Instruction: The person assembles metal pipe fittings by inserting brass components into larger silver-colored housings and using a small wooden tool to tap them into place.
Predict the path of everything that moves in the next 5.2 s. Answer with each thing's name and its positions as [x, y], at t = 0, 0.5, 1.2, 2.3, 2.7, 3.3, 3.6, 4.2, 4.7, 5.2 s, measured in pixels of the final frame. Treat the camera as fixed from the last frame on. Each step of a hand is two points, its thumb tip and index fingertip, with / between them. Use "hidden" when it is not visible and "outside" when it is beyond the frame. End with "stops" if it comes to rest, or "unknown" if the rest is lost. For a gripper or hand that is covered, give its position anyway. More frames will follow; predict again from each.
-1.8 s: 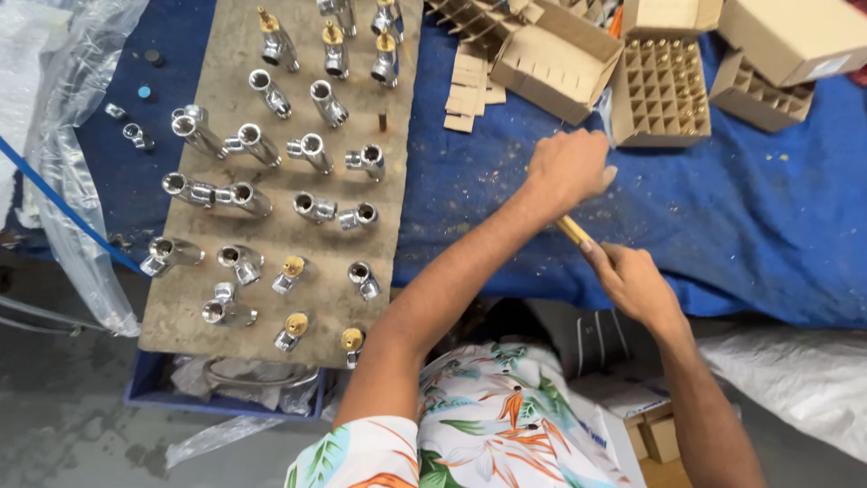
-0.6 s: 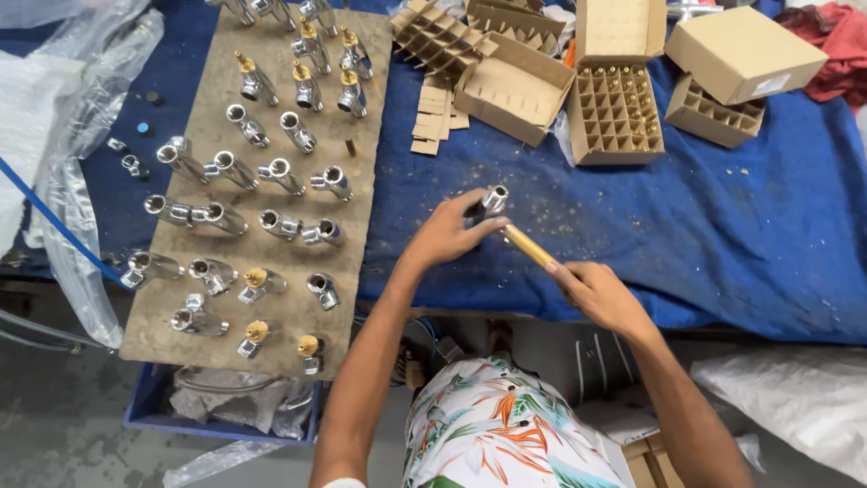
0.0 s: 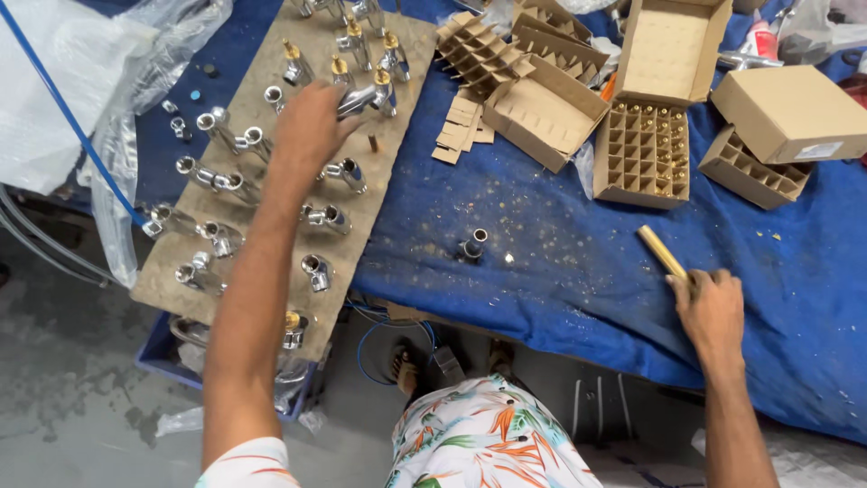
brass-colored rod tool: [668, 259] [671, 277] [663, 270] [665, 265] [665, 265] [665, 265] [665, 265] [665, 265] [665, 265] [661, 258]
chrome valve housing: [358, 100] [358, 129] [360, 116] [369, 122] stops
chrome valve housing: hidden hidden hidden [330, 54] [434, 237] [491, 248] [489, 249] [496, 266] [444, 198] [493, 221]
brass valve cartridge: hidden hidden hidden hidden [662, 160] [536, 250] [528, 254] [528, 287] hidden hidden
left hand: [361, 118]/[345, 94] [343, 145]/[349, 123] [351, 135]/[358, 97] [323, 69]/[322, 66] [407, 209]/[441, 217] [513, 265]/[512, 237] [512, 261]/[514, 241] [509, 271]/[511, 249] [469, 201]/[460, 182] [492, 240]/[501, 218]
right hand: [671, 274]/[689, 271] [717, 294]/[722, 294] [704, 291]/[707, 295] [686, 182]/[692, 176] [681, 153]/[683, 145] [546, 266]/[547, 237] [529, 271]/[536, 247] [524, 268]/[529, 286] [669, 258]/[694, 249] [663, 265]/[675, 272]

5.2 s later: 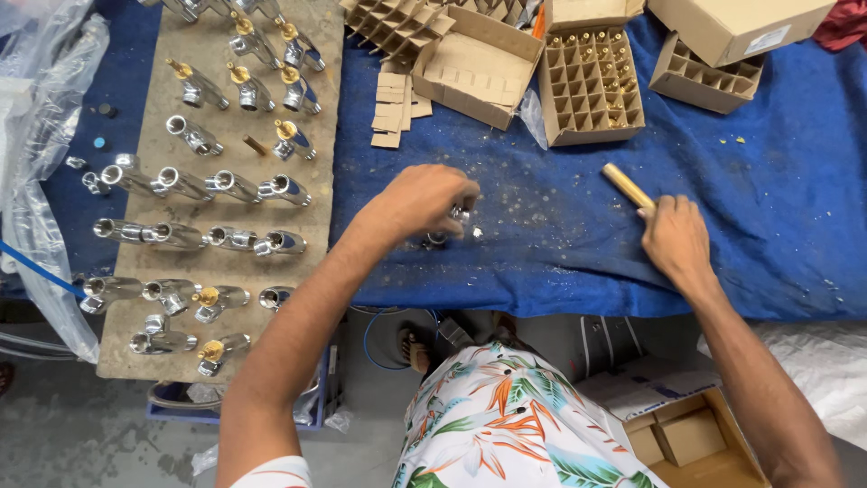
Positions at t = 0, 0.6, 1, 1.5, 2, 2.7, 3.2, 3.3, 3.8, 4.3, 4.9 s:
brass-colored rod tool: [642, 201] [498, 250] [494, 244] [503, 246] [501, 252] [540, 252] [630, 206] [634, 199] [634, 199] [633, 199] [651, 194]
chrome valve housing: [458, 213] [447, 218] [440, 227] hidden hidden [433, 212] [172, 134] [167, 143] [224, 147] [241, 147] [241, 147]
chrome valve housing: [194, 136] [194, 136] [194, 136] [194, 136] [194, 136] [194, 136] hidden hidden hidden hidden [131, 116]
left hand: [460, 235]/[464, 210] [448, 246]/[448, 217] [523, 196]/[480, 195] [541, 184]/[524, 170] [522, 181]/[521, 182] [475, 222]/[468, 196] [242, 119]/[204, 106] [226, 137]/[191, 124] [249, 154]/[228, 129] [209, 104]/[190, 98] [175, 121]/[164, 124]
right hand: [646, 208]/[659, 210] [501, 253]/[514, 267] [499, 248]/[520, 264] [511, 244]/[535, 264] [510, 250]/[530, 258] [558, 253]/[577, 284] [635, 214]/[648, 204] [635, 213]/[649, 200] [640, 213]/[651, 201] [640, 212]/[652, 200] [658, 204]/[670, 191]

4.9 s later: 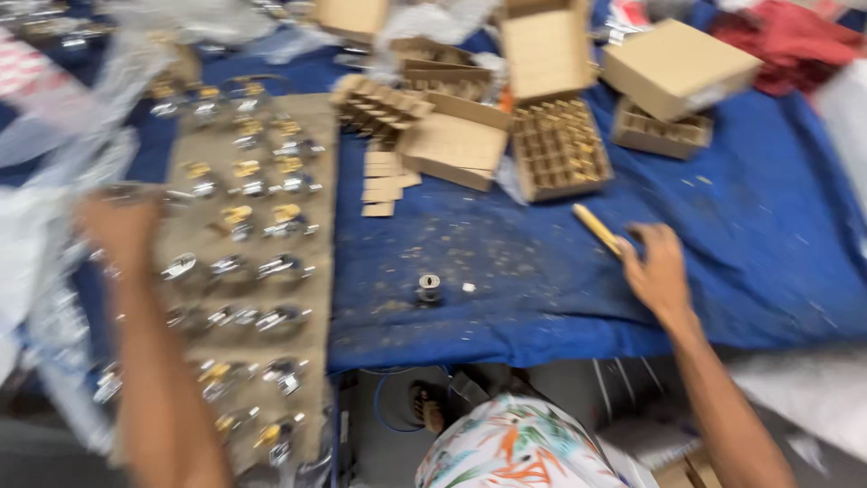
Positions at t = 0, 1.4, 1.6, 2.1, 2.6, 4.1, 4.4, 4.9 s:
brass-colored rod tool: [603, 235] [576, 256] [576, 256] [576, 256] [576, 256] [613, 230] [567, 258] [489, 290]
chrome valve housing: [135, 197] [409, 298] [405, 291] [402, 294] [407, 296] [419, 252] stops
brass valve cartridge: hidden [603, 142] [528, 228] [449, 293] [457, 294] hidden hidden hidden
left hand: [175, 197]/[166, 200] [412, 295]/[421, 283] [408, 283]/[401, 275] [407, 292]/[396, 276] [411, 292]/[403, 282] [434, 259]/[428, 241] [442, 250]/[436, 255] [437, 250]/[432, 253]
right hand: [622, 241]/[631, 229] [615, 135]/[610, 132] [546, 226]/[533, 212] [453, 302]/[448, 280] [457, 318]/[459, 285] [620, 237]/[629, 247] [575, 270]/[581, 295] [496, 300]/[511, 317]

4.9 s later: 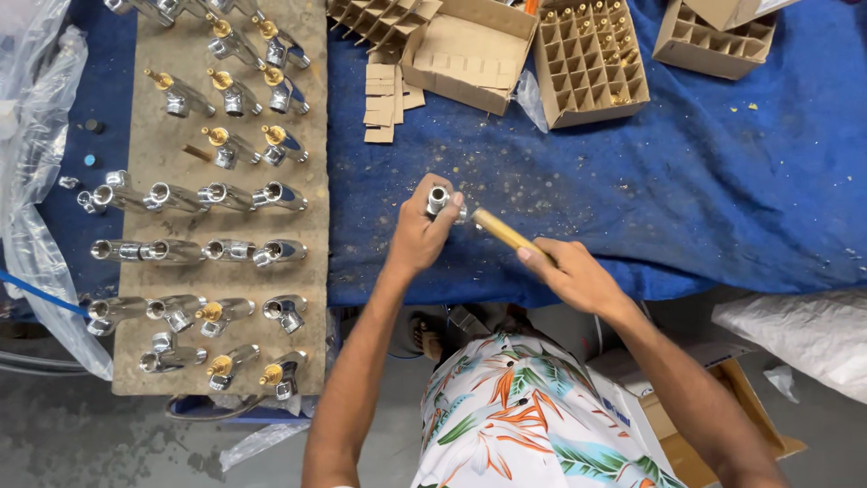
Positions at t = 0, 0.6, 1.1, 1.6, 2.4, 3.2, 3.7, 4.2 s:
brass-colored rod tool: [518, 241] [495, 232] [518, 230] [521, 237] [581, 225] [654, 165] [653, 158] [653, 157]
chrome valve housing: [443, 203] [451, 214] hidden hidden [461, 189] [97, 129] [176, 140] [189, 136]
left hand: [460, 196]/[454, 199] [488, 126]/[480, 133] [557, 159]/[535, 141] [546, 160]/[534, 148] [483, 199]/[473, 175] [162, 115]/[124, 116] [210, 143]/[191, 125] [204, 129]/[190, 113]
right hand: [523, 250]/[538, 268] [512, 237]/[540, 256] [537, 236]/[565, 261] [530, 243]/[562, 258] [589, 236]/[608, 255] [657, 172]/[670, 169] stops

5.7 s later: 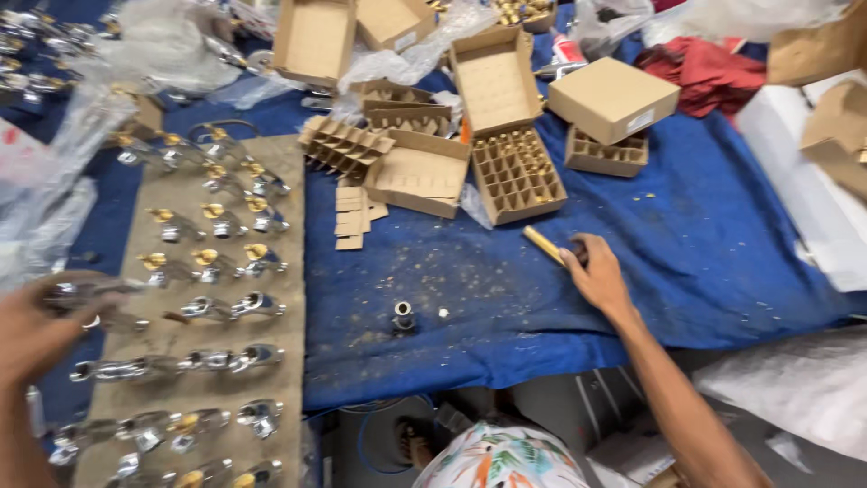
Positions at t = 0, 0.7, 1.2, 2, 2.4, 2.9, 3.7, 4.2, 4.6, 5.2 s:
brass-colored rod tool: [553, 249] [555, 248] [555, 248] [555, 248] [555, 248] [555, 248] [548, 248] [464, 318] stops
chrome valve housing: [88, 291] [404, 326] [403, 306] [424, 305] [398, 294] [362, 278] [397, 284] [402, 291] [401, 293] [408, 290]
brass valve cartridge: hidden [533, 168] [490, 293] hidden hidden hidden hidden hidden hidden hidden
left hand: [130, 311]/[105, 288] [390, 325]/[414, 309] [408, 303]/[396, 293] [415, 282]/[414, 271] [465, 282]/[464, 266] [357, 267]/[352, 269] [415, 276]/[413, 287] [415, 286]/[410, 294] [417, 284]/[414, 293] [424, 282]/[421, 290]
right hand: [564, 251]/[574, 239] [535, 186]/[530, 180] [491, 303]/[488, 281] [433, 310]/[449, 317] [427, 320]/[431, 326] [551, 274]/[559, 271] [565, 260]/[573, 277] [482, 329]/[497, 349] [486, 325]/[509, 351] [491, 321]/[511, 352]

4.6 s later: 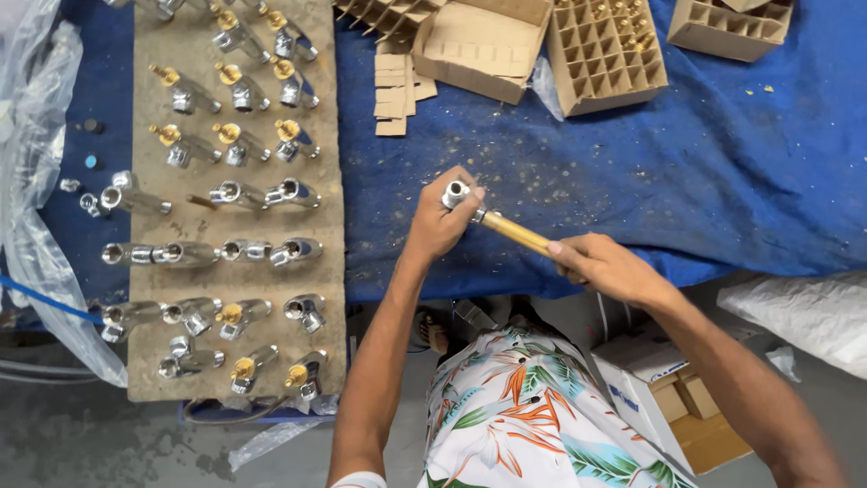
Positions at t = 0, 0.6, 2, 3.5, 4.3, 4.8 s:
brass-colored rod tool: [528, 240] [529, 239] [559, 233] [669, 172] [670, 158] [680, 163]
chrome valve housing: [462, 199] [472, 196] hidden [368, 117] [216, 190] [234, 208]
brass valve cartridge: hidden hidden hidden hidden [198, 180] [219, 197]
left hand: [480, 190]/[474, 199] [488, 188]/[482, 197] [592, 148]/[573, 124] [389, 145]/[390, 154] [237, 208]/[199, 188] [198, 218]/[172, 212]
right hand: [550, 245]/[569, 275] [557, 241]/[572, 276] [590, 231]/[607, 269] [668, 182]/[691, 174] [674, 166]/[693, 164] [675, 170]/[696, 164]

